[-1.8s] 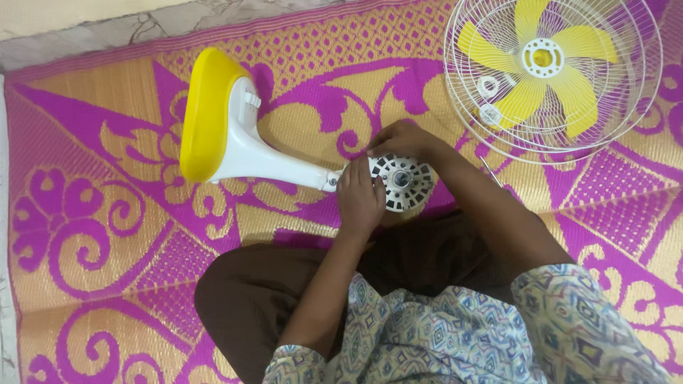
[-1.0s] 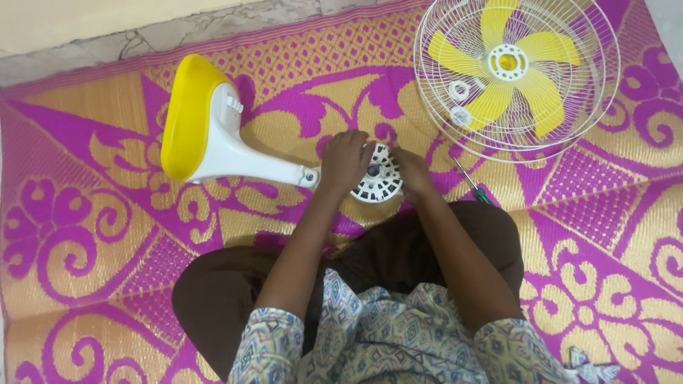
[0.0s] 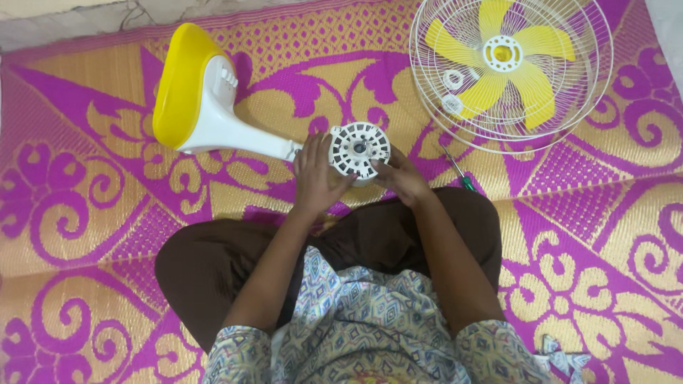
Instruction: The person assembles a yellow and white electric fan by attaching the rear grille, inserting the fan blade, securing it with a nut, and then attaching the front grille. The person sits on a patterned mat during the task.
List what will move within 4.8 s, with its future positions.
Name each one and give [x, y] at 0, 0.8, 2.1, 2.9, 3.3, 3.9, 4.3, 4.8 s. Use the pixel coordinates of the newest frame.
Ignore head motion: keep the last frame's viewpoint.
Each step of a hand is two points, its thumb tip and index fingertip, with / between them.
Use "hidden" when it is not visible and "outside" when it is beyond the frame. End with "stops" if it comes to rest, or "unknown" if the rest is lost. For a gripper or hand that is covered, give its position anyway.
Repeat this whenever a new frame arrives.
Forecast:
white wire rear grille: [505, 54] [505, 54] [509, 52] [500, 74] [437, 70] [362, 147] stops
left hand: [355, 174]/[326, 135] [357, 187]/[343, 143] [331, 183]/[323, 153] [319, 186]/[310, 155] [249, 152]/[255, 137] [249, 161]/[241, 144] [265, 149]/[256, 128] [268, 149]/[239, 126]
right hand: [374, 161]/[375, 145] [373, 158]/[380, 135] [497, 124]/[475, 134] [494, 144]/[483, 136] [488, 185]/[482, 182] [455, 230]/[445, 218] [449, 217]/[440, 214] [464, 220]/[460, 211]

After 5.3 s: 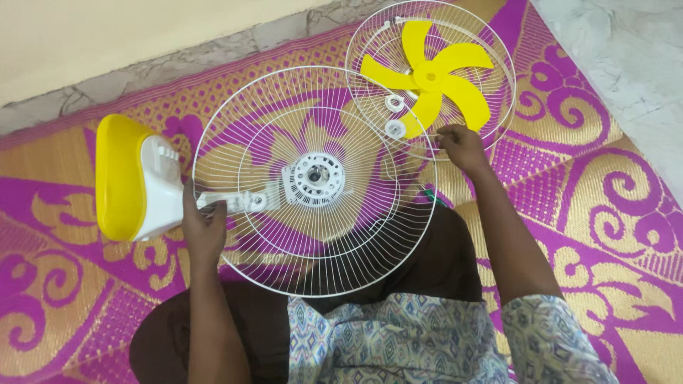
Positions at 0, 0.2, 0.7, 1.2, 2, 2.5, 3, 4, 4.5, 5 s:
white ring lock nut: [394, 103] [394, 103] hidden hidden hidden [430, 113] [341, 151] [315, 173] stops
left hand: [222, 204]/[191, 179] [221, 199]/[197, 182] [222, 190]/[194, 174] [216, 193]/[189, 178] [216, 189]/[189, 174] [214, 191]/[187, 176] [226, 199]/[182, 182] [210, 213]/[185, 192] [218, 207]/[187, 197] [272, 211]/[252, 184]
right hand: [440, 138]/[438, 131] [421, 120]/[420, 114] [401, 108]/[398, 91] [404, 123]/[408, 112] [424, 123]/[425, 111] [428, 121]/[434, 107] [351, 166]/[339, 138] [316, 189]/[309, 162] [303, 182]/[323, 161] [322, 194]/[308, 165]

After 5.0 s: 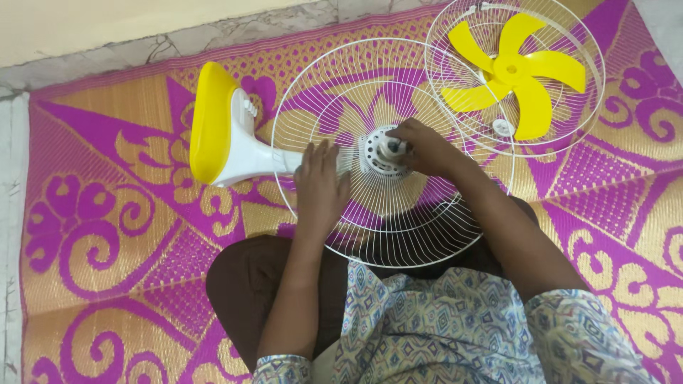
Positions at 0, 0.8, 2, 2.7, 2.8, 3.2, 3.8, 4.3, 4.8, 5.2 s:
yellow and white fan stand with motor: [267, 159] [264, 169] [271, 166] [267, 180] [268, 178] stops
left hand: [347, 174]/[332, 145] [220, 160]/[198, 148] [171, 143]/[170, 172] [207, 197]/[174, 200] [208, 175]/[163, 178] [362, 160]/[336, 126] [381, 201]/[364, 147] stops
right hand: [394, 166]/[385, 135] [380, 157]/[399, 140] [383, 155]/[405, 142] [376, 154]/[401, 138] [378, 160]/[403, 136] [388, 166]/[390, 140] [398, 167]/[380, 144] [383, 159]/[390, 133] [387, 163]/[387, 133] [391, 162]/[386, 133]

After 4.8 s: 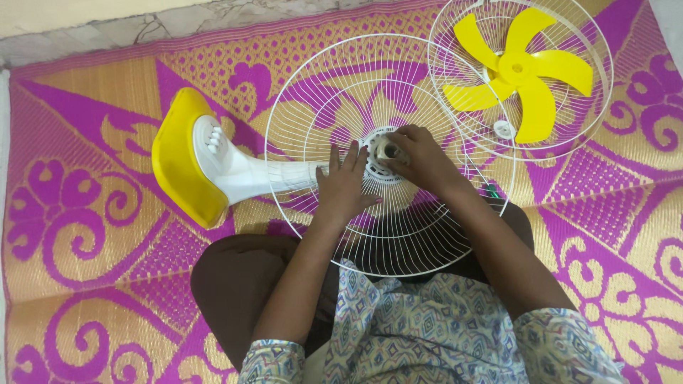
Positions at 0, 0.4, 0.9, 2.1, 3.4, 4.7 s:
left hand: [378, 204]/[364, 149] [379, 203]/[363, 148] [379, 202]/[363, 147] [379, 202]/[363, 147] [372, 202]/[368, 151] [396, 148]/[390, 142]
right hand: [385, 167]/[386, 136] [389, 166]/[386, 136] [379, 164]/[396, 137] [381, 169]/[394, 143] [382, 169]/[392, 139] [479, 129]/[509, 107]

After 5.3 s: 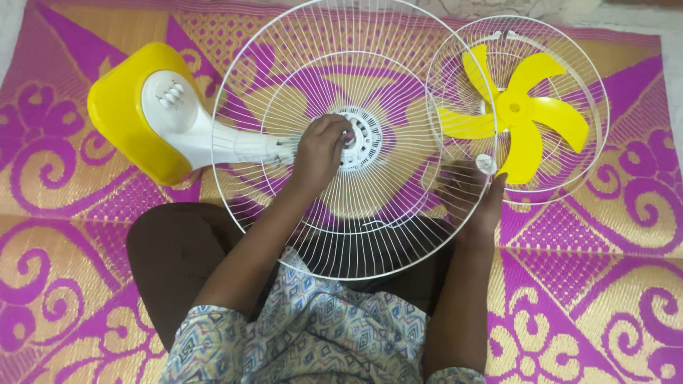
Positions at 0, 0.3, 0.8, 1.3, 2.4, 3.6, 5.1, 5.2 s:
white wire rear grille: [352, 139] [353, 138] [350, 140] [353, 145] [351, 155] [349, 160] [354, 174] [353, 174]
white ring lock nut: [347, 137] [345, 138] [344, 138] [349, 139] [353, 152] [356, 159] [355, 169] [355, 169]
left hand: [347, 138]/[349, 130] [347, 139]/[350, 132] [343, 139]/[351, 127] [351, 140]/[359, 131] [356, 155]/[359, 148] [355, 160]/[355, 154] [328, 217]/[337, 163] [329, 218]/[338, 163]
right hand: [489, 171]/[459, 155] [435, 158]/[404, 149] [419, 164]/[390, 157] [416, 165]/[387, 160] [462, 193]/[469, 184] [343, 177]/[353, 146] [337, 181]/[374, 173] [338, 181]/[374, 172]

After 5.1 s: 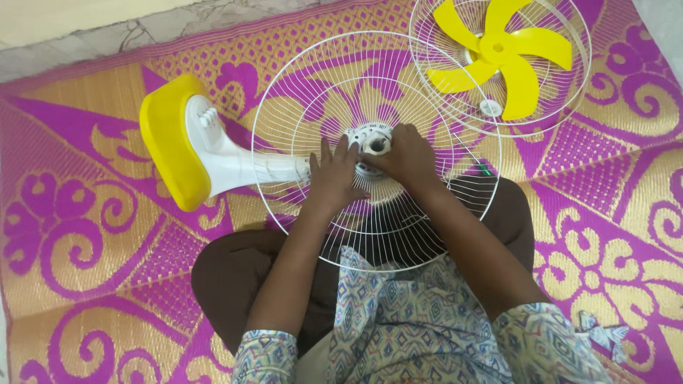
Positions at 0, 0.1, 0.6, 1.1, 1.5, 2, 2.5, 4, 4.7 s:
left hand: [365, 198]/[356, 145] [366, 199]/[357, 145] [366, 199]/[359, 143] [294, 139]/[249, 116] [290, 143]/[255, 119] [285, 145]/[257, 121] [283, 143]/[255, 122] [299, 147]/[261, 118] [358, 197]/[349, 149]
right hand: [362, 161]/[394, 142] [363, 161]/[393, 141] [378, 162]/[367, 135] [382, 160]/[365, 138] [383, 155]/[371, 131] [385, 156]/[366, 137] [376, 157]/[372, 133] [379, 166]/[369, 127] [365, 166]/[380, 142]

